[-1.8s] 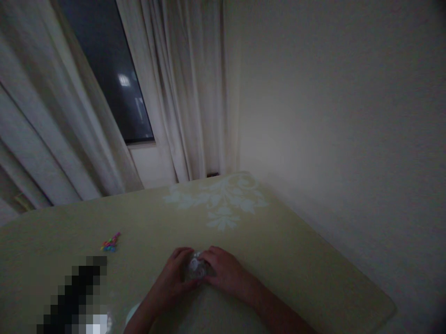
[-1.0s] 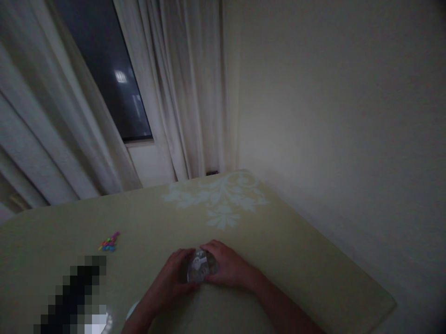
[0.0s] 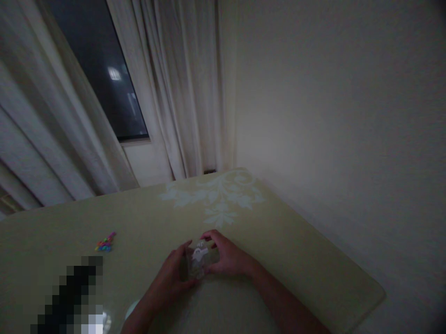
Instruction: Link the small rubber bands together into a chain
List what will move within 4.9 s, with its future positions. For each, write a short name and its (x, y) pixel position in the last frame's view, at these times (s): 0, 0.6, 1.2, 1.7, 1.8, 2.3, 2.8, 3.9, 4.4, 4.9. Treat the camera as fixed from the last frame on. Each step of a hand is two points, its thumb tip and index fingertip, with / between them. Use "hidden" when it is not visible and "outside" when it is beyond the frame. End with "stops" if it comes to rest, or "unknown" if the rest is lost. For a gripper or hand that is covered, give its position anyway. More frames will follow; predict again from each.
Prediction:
clear plastic lid with white figure: (203, 253) (239, 222) stops
small clear plastic box with label: (196, 265) (197, 260) (197, 252) (199, 254) (198, 253) (190, 250) (189, 252) (172, 246) (178, 246) (178, 246)
pile of small pastel rubber bands: (197, 267) (199, 261) (197, 257) (200, 257) (200, 257) (198, 257) (194, 260) (194, 268) (206, 265) (202, 258)
left hand: (192, 278)/(191, 242) (195, 274)/(193, 242) (185, 255)/(194, 238) (184, 259)/(200, 242) (182, 258)/(199, 241) (175, 253)/(187, 233) (174, 255)/(189, 236) (173, 250)/(163, 238) (199, 278)/(201, 260) (199, 258)/(205, 257)
right hand: (206, 276)/(201, 239) (241, 236)/(242, 215) (199, 268)/(198, 240) (199, 267)/(197, 244) (199, 266)/(198, 248) (197, 270)/(197, 250) (194, 276)/(192, 245) (192, 280)/(185, 263) (208, 280)/(204, 257) (204, 256)/(201, 259)

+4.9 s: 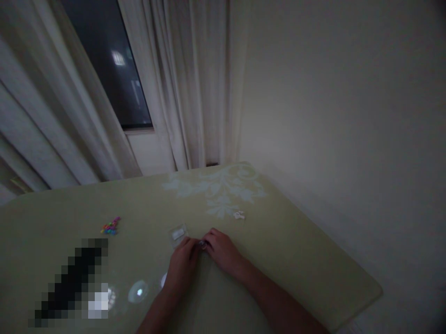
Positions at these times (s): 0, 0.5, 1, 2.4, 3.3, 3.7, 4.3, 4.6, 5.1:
left hand: (199, 246)/(205, 246) (193, 255)/(196, 242) (203, 246)/(207, 243) (194, 253)/(198, 240) (187, 247)/(191, 243) (191, 267)/(195, 246) (196, 265)/(203, 248) (198, 265)/(201, 240) (202, 245)/(207, 241)
right hand: (204, 245)/(201, 247) (208, 259)/(206, 235) (206, 244)/(201, 245) (207, 246)/(203, 236) (202, 282)/(202, 277) (231, 243)/(229, 235) (241, 261)/(235, 261) (213, 240)/(212, 238) (206, 246)/(203, 246)

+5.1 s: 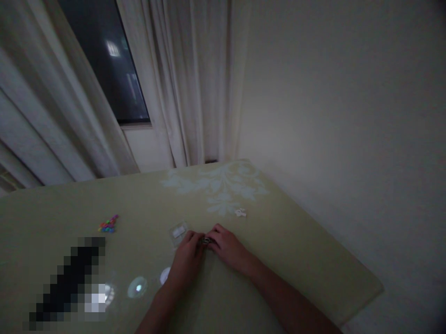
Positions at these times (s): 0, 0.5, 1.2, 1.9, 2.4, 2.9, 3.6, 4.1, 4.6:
small clear plastic box with label: (179, 232) (179, 232) (185, 241) hidden hidden hidden hidden hidden (183, 250)
left hand: (203, 243)/(208, 238) (196, 249)/(200, 236) (185, 250)/(183, 255) (194, 243)/(198, 243) (194, 246)/(199, 244) (191, 246)/(200, 241) (192, 246)/(198, 245) (193, 238)/(196, 238) (194, 234)/(194, 235)
right hand: (207, 244)/(204, 244) (208, 237)/(205, 232) (206, 239)/(202, 234) (210, 240)/(209, 240) (211, 239)/(209, 236) (213, 249)/(210, 252) (214, 249)/(211, 252) (212, 245)/(213, 249) (213, 249)/(208, 254)

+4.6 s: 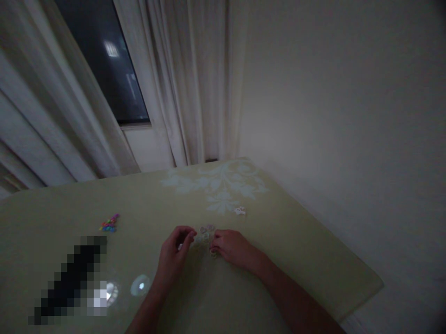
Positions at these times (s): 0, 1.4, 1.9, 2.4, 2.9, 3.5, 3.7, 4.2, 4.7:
bunch of yellow rubber bands: hidden hidden hidden hidden (206, 240) (203, 244) (198, 242) (193, 237) (195, 241)
left hand: (193, 233)/(193, 233) (195, 236)/(191, 244) (196, 238)/(192, 247) (200, 240)/(199, 243) (199, 240)/(204, 240) (202, 244)/(204, 244) (198, 240)/(200, 238) (194, 236)/(193, 234) (197, 240)/(197, 236)
right hand: (213, 247)/(208, 252) (215, 254)/(213, 255) (215, 260)/(215, 254) (213, 248)/(212, 246) (208, 239)/(212, 241) (204, 240)/(208, 244) (204, 237)/(207, 240) (208, 243)/(208, 244) (207, 239)/(206, 238)

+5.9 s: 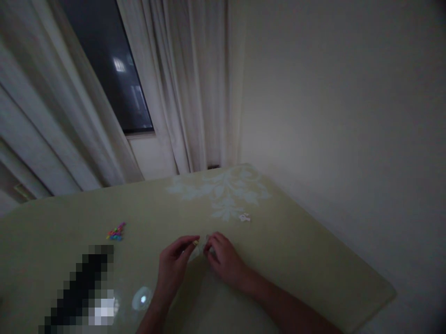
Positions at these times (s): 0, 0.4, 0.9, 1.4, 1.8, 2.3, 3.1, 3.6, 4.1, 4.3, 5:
bunch of yellow rubber bands: (196, 243) (203, 247) (181, 236) (176, 246) hidden hidden hidden hidden hidden hidden (181, 243)
left hand: (195, 242)/(197, 239) (202, 248)/(205, 245) (181, 237)/(182, 233) (173, 246)/(181, 241) (180, 255)/(187, 242) (179, 256)/(189, 237) (196, 252)/(206, 250) (196, 252)/(206, 250) (196, 250)/(204, 251) (197, 249)/(204, 249) (205, 247)/(206, 246)
right hand: (206, 251)/(204, 251) (207, 247)/(206, 249) (225, 223)/(224, 227) (225, 223)/(225, 227) (222, 226)/(223, 231) (221, 227)/(221, 232) (212, 257)/(210, 255) (214, 256)/(213, 254) (215, 249)/(214, 248) (215, 248)/(214, 247) (210, 242)/(212, 244)

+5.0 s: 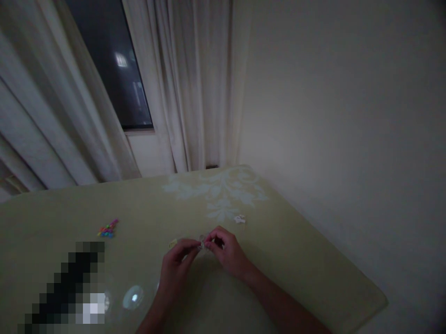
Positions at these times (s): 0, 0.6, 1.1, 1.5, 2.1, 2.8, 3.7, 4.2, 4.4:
bunch of pale blue rubber bands: (202, 244) (195, 242) (197, 246) (200, 247) (196, 243) (193, 242) (196, 244) (197, 247) (199, 249)
right hand: (204, 242)/(205, 244) (202, 263)/(202, 259) (204, 254)/(205, 256) (206, 238)/(206, 244) (207, 252)/(203, 250) (209, 247)/(205, 244) (216, 237)/(214, 238) (220, 244)/(219, 243) (222, 245)/(223, 245)

